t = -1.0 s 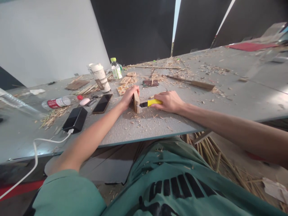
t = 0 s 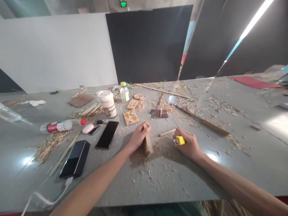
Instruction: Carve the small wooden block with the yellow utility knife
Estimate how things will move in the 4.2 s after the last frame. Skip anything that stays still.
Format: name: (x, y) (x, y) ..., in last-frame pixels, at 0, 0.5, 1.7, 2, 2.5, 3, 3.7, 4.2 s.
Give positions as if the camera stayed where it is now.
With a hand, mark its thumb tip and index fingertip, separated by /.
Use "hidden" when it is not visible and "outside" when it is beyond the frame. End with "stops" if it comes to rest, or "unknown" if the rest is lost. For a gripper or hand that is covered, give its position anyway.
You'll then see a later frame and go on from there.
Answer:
small wooden block: (148, 143) (149, 141) (154, 136) (150, 134) (145, 131) (145, 129) (135, 119) (131, 117)
yellow utility knife: (180, 140) (176, 133) (165, 127) (163, 132) (161, 135) (160, 136) (155, 175) (168, 130)
left hand: (150, 127)/(147, 132) (151, 128)/(150, 126) (163, 154)/(156, 122) (157, 142)/(153, 120) (152, 138)/(147, 121) (153, 137)/(146, 121) (143, 124)/(138, 121) (141, 120)/(133, 118)
right hand: (172, 138)/(176, 142) (169, 135)/(173, 137) (156, 133)/(159, 138) (158, 136)/(163, 139) (164, 135)/(169, 139) (160, 140)/(166, 139) (161, 175)/(162, 175) (171, 133)/(170, 134)

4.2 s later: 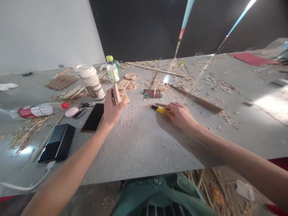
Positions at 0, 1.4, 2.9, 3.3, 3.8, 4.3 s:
small wooden block: (117, 95) (108, 93) (131, 107) (135, 111) (136, 112) (138, 114)
yellow utility knife: (161, 110) (152, 104) (159, 102) (160, 101) (155, 115) (155, 115)
left hand: (129, 99)/(120, 97) (119, 93)/(112, 93) (139, 113)/(134, 97) (142, 116)/(138, 100) (143, 119)/(139, 101) (145, 121)/(142, 103)
right hand: (163, 112)/(163, 113) (152, 106)/(153, 110) (164, 103)/(163, 105) (164, 102)/(162, 103) (155, 119)/(156, 116) (156, 117)/(155, 114)

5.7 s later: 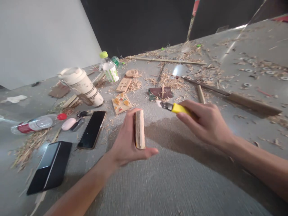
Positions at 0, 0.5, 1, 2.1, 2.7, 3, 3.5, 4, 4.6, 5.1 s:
small wooden block: (140, 130) (132, 136) (144, 147) (142, 144) (140, 144) (141, 144) (140, 142) (140, 141) (141, 143) (142, 145)
yellow utility knife: (176, 108) (172, 118) (168, 131) (167, 134) (168, 138) (166, 138) (165, 136) (166, 135) (166, 134) (168, 140)
left hand: (158, 150)/(145, 115) (139, 131)/(139, 124) (152, 141)/(147, 137) (155, 137)/(141, 138) (159, 144)/(140, 137) (162, 142)/(142, 138) (162, 138)/(140, 136) (159, 134)/(139, 136) (156, 133)/(138, 138) (160, 146)/(146, 138)
right hand: (177, 111)/(181, 116) (172, 124)/(174, 124) (169, 138)/(168, 131) (167, 139)/(169, 132) (168, 146)/(168, 135) (167, 146)/(167, 135) (164, 144)/(168, 135) (163, 143)/(169, 135) (165, 141)/(169, 135) (171, 151)/(175, 140)

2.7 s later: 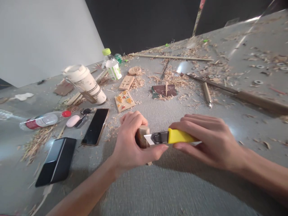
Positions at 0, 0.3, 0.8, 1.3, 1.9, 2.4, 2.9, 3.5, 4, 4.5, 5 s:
small wooden block: (144, 142) (144, 142) (143, 140) (144, 139) (144, 140) (145, 143) (145, 146) (145, 144) (145, 144) stops
left hand: (163, 142)/(143, 135) (166, 140)/(146, 136) (166, 136)/(143, 134) (163, 133)/(142, 134) (160, 131)/(142, 136) (164, 144)/(149, 136) (166, 144)/(146, 140) (161, 134)/(145, 139) (165, 143)/(151, 138) (169, 146)/(151, 144) (164, 139)/(149, 141)
right hand: (172, 144)/(172, 134) (171, 144)/(171, 134) (168, 142)/(173, 133) (167, 142)/(173, 133) (169, 139)/(173, 134) (176, 150)/(179, 139) (168, 151)/(176, 139) (166, 143)/(178, 140) (171, 148)/(179, 139) (170, 149)/(180, 142) (167, 146)/(179, 143)

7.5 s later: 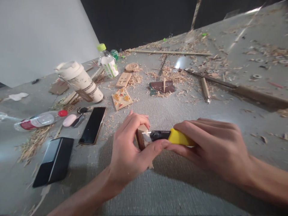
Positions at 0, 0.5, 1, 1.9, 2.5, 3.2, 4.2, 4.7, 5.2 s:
small wooden block: (144, 143) (144, 142) (143, 142) (143, 144) (143, 142) (147, 140) (129, 130) (132, 131) (137, 130)
yellow utility knife: (173, 136) (173, 135) (173, 135) (172, 134) (172, 135) (175, 137) (172, 120) (167, 127) (168, 123)
left hand: (167, 139)/(151, 134) (170, 138)/(151, 131) (169, 138)/(149, 134) (167, 138)/(149, 136) (168, 136)/(150, 135) (173, 142)/(148, 135) (117, 105)/(131, 123) (120, 107)/(133, 124) (141, 122)/(140, 116)
right hand: (167, 145)/(182, 141) (163, 144)/(180, 141) (165, 145)/(177, 138) (164, 145)/(178, 139) (163, 143)/(176, 138) (168, 146)/(177, 137) (165, 123)/(179, 130) (162, 133)/(173, 136) (162, 129)/(170, 133)

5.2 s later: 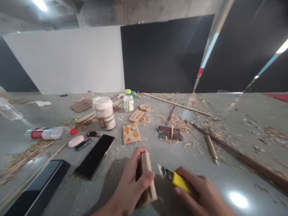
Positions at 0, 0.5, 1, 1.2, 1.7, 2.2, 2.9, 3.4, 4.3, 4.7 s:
small wooden block: (147, 179) (152, 180) (150, 170) (151, 165) (162, 177) (158, 172) (153, 177) (155, 180) (157, 184) (157, 185)
yellow utility knife: (177, 180) (179, 178) (181, 173) (181, 171) (180, 180) (180, 190) (174, 200) (177, 208) (179, 209) (180, 209)
left hand: (154, 171)/(150, 162) (157, 168)/(157, 169) (145, 155)/(144, 154) (148, 161)/(142, 166) (170, 205)/(156, 185) (169, 201)/(153, 154) (183, 214)/(157, 153) outside/(157, 151) outside/(164, 171) outside/(162, 179)
right hand: (172, 186)/(179, 194) (173, 184)/(181, 190) (175, 177)/(186, 187) (176, 176)/(188, 187) (173, 188)/(187, 197) (175, 199)/(189, 207) outside/(176, 213) (183, 213)/outside (185, 213)/outside outside

